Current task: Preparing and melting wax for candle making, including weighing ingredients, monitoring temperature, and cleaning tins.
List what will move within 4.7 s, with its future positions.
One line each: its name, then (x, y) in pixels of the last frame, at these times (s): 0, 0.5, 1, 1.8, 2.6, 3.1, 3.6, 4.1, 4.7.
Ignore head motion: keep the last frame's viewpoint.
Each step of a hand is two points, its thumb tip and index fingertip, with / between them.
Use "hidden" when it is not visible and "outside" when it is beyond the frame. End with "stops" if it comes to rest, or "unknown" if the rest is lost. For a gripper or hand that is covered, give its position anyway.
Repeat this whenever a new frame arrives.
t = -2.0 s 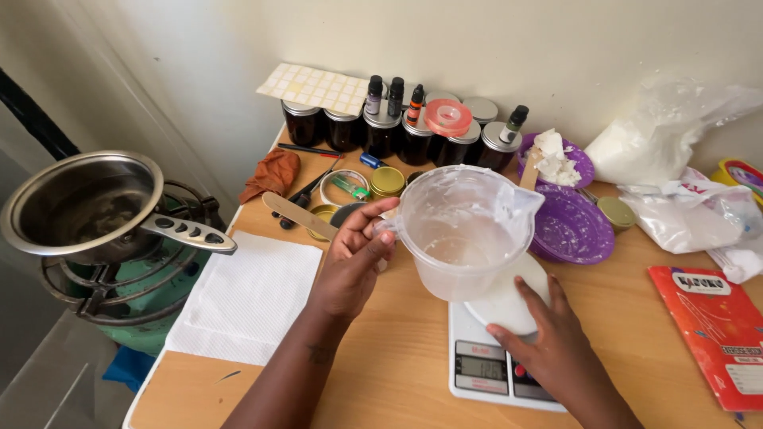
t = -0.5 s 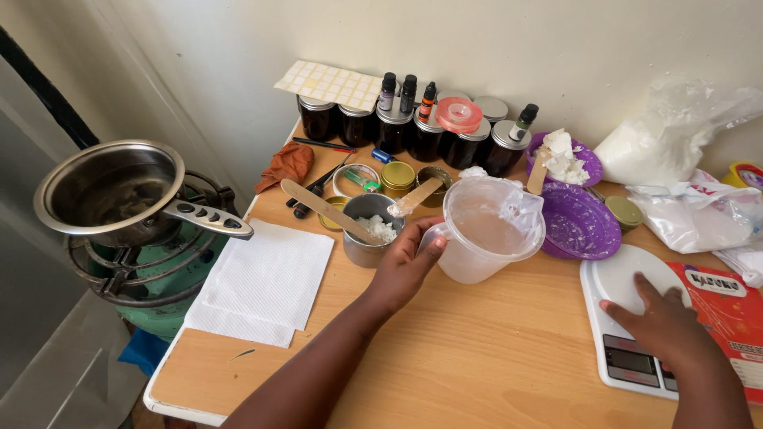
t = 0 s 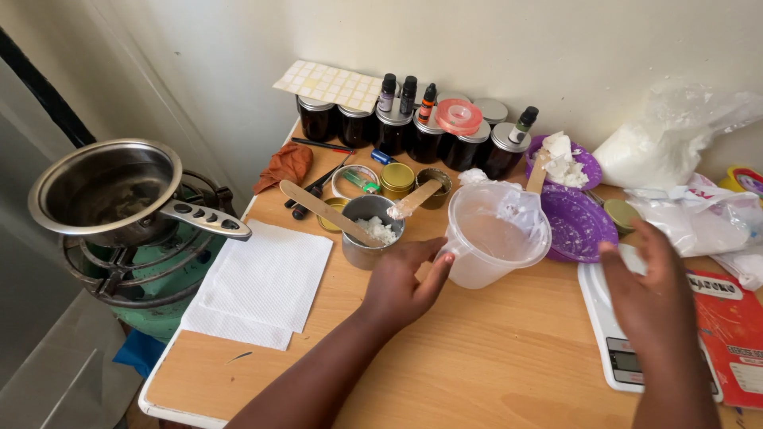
clear plastic measuring jug: (495, 234) (496, 245) (497, 262) stops
small metal cup: (372, 230) (376, 228) (378, 227) (368, 220) (368, 218) (373, 220) (371, 220) (370, 222) (393, 214)
wide wooden stick: (330, 212) (330, 213) (331, 211) (321, 215) (323, 215) (325, 214) (324, 215) (324, 217) (346, 196)
wax-tipped wooden stick: (415, 198) (418, 199) (417, 199) (417, 196) (510, 146) (575, 192) (581, 223) (604, 225) (604, 225)
left hand: (448, 255)/(457, 256) (379, 250)/(325, 214) (393, 252)/(320, 215) (390, 247)/(323, 220) (388, 249)/(323, 224) (389, 243)/(328, 224) (390, 243)/(328, 223) (399, 244)/(327, 225) (418, 241)/(362, 199)
right hand: (603, 246)/(631, 220) (546, 245)/(541, 222) (563, 257)/(526, 233) (496, 155)/(497, 133) (519, 165)/(508, 143) (577, 212)/(585, 212) (596, 239)/(582, 223) (597, 192)/(606, 162) (544, 221)/(540, 197)

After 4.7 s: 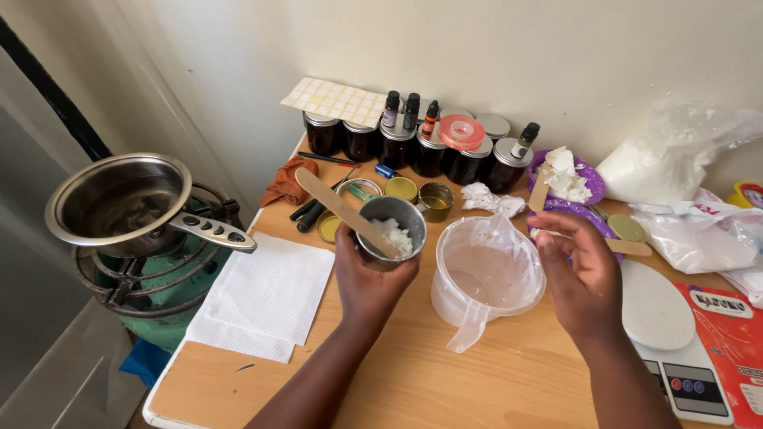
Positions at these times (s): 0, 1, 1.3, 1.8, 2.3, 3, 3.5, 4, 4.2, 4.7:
small metal cup: (390, 232) (470, 199) (487, 211) (506, 201) (512, 201) (514, 200) (514, 208) (510, 198) (503, 203) (504, 210)
wide wooden stick: (346, 213) (550, 205) (565, 275) (573, 311) (571, 311) (585, 280) (596, 282) (586, 296) (598, 296) (569, 267)
left hand: (417, 256)/(363, 215) (463, 222)/(484, 165) (468, 216)/(511, 184) (487, 208)/(537, 225) (508, 216)/(543, 235) (508, 213)/(545, 229) (512, 220)/(545, 236) (507, 220)/(539, 223) (498, 218)/(516, 193) (495, 235)/(504, 174)
right hand: (542, 238)/(539, 214) (538, 201)/(529, 185) (552, 300)/(540, 262) (564, 327)/(560, 291) (575, 326)/(560, 294) (600, 287)/(584, 268) (616, 283)/(586, 264) (625, 303)/(593, 297) (650, 311)/(606, 297) (576, 283)/(593, 265)

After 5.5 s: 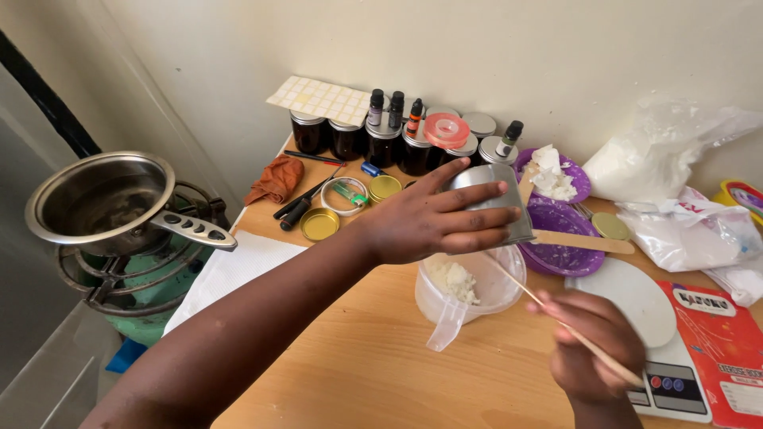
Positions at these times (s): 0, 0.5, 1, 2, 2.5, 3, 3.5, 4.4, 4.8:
small metal cup: (491, 204) (494, 205) (482, 181) (367, 203) (373, 204) (367, 202) (373, 186) (494, 186) (483, 194)
wide wooden stick: (563, 319) (556, 321) (581, 294) (516, 288) (513, 282) stops
crumpled white tissue: hidden hidden hidden (477, 199) (477, 199) (465, 197) (488, 173) (596, 146) (635, 149)
left hand: (484, 231)/(512, 232) (484, 223)/(513, 234) (467, 204)/(493, 189) (390, 229)/(342, 191) (397, 232)/(346, 191) (393, 232)/(341, 193) (398, 218)/(348, 179) (491, 219)/(492, 161) (557, 121)/(532, 113)
right hand: (565, 325)/(548, 310) (548, 323)/(538, 301) (603, 297)/(588, 281) (569, 275)/(565, 246) (622, 236)/(603, 226) (476, 207)/(466, 188) (490, 172)/(486, 169) (601, 141)/(625, 130) (646, 138)/(668, 132)

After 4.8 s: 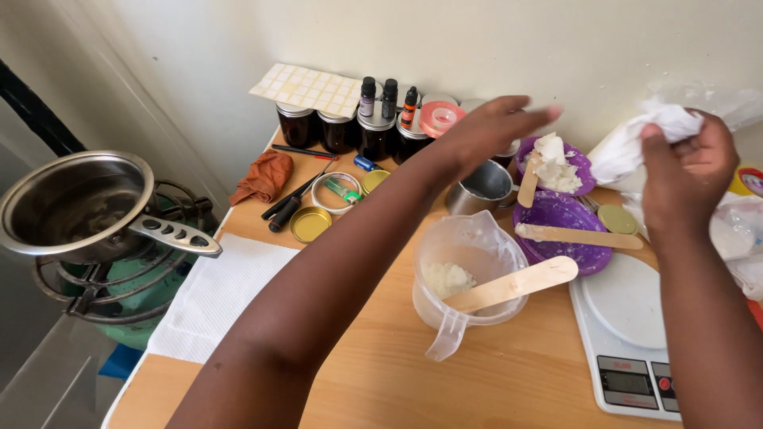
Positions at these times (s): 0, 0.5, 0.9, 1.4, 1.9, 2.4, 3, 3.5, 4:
clear plastic measuring jug: (470, 274) (470, 274) (470, 274) (470, 274) (470, 274) (477, 290) (596, 314) (587, 308) (587, 308)
wide wooden stick: (509, 286) (509, 286) (509, 286) (509, 286) (509, 286) (519, 297) (666, 332) (636, 306) (636, 306)
crumpled white tissue: (640, 141) (572, 143) (600, 166) (697, 239) (662, 254) stops
white paper towels: (215, 290) (215, 290) (215, 290) (215, 290) (215, 290) (215, 290) (215, 290) (205, 305) (348, 322)
left hand: (555, 112)/(526, 99) (641, 207)/(591, 100) (578, 168)/(581, 58) (487, 194)/(473, 135) (414, 310)/(404, 303) (495, 389)/(496, 393) (595, 392)/(568, 405) (327, 326)/(280, 279) (419, 419)/(389, 331)
right hand: (649, 124)/(674, 118) (602, 124)/(597, 171) (616, 132)/(594, 158) (696, 242)/(695, 244) (575, 294)/(609, 264) (596, 285)/(639, 263) unknown

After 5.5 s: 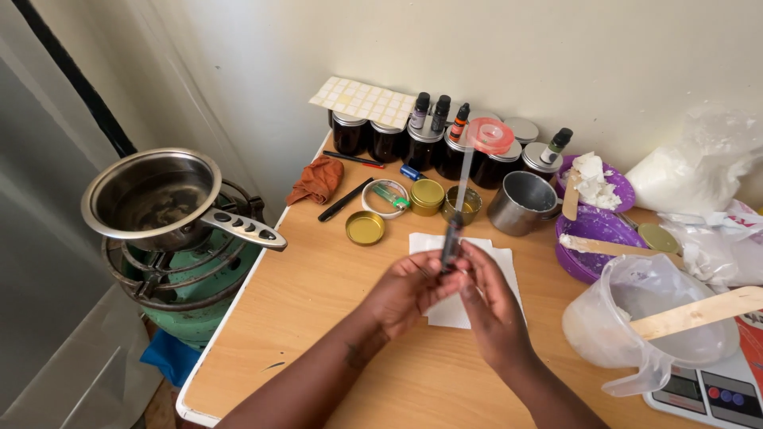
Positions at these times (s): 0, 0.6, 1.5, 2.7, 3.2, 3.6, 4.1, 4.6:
black digital probe thermometer: (453, 238) (444, 205) (402, 169) (253, 142) (227, 158) (226, 163) stops
left hand: (442, 263)/(456, 257) (228, 228)/(218, 234) (222, 223)/(235, 202) (225, 214)/(226, 213) (224, 216)/(226, 215) (225, 217)/(228, 216) (230, 216)/(230, 216) (235, 215)/(230, 215)
right hand: (464, 282)/(463, 245) (453, 214)/(449, 198) (424, 174)/(430, 164) (270, 142)/(280, 142) (240, 155)/(245, 137) (234, 158)/(239, 137) stops

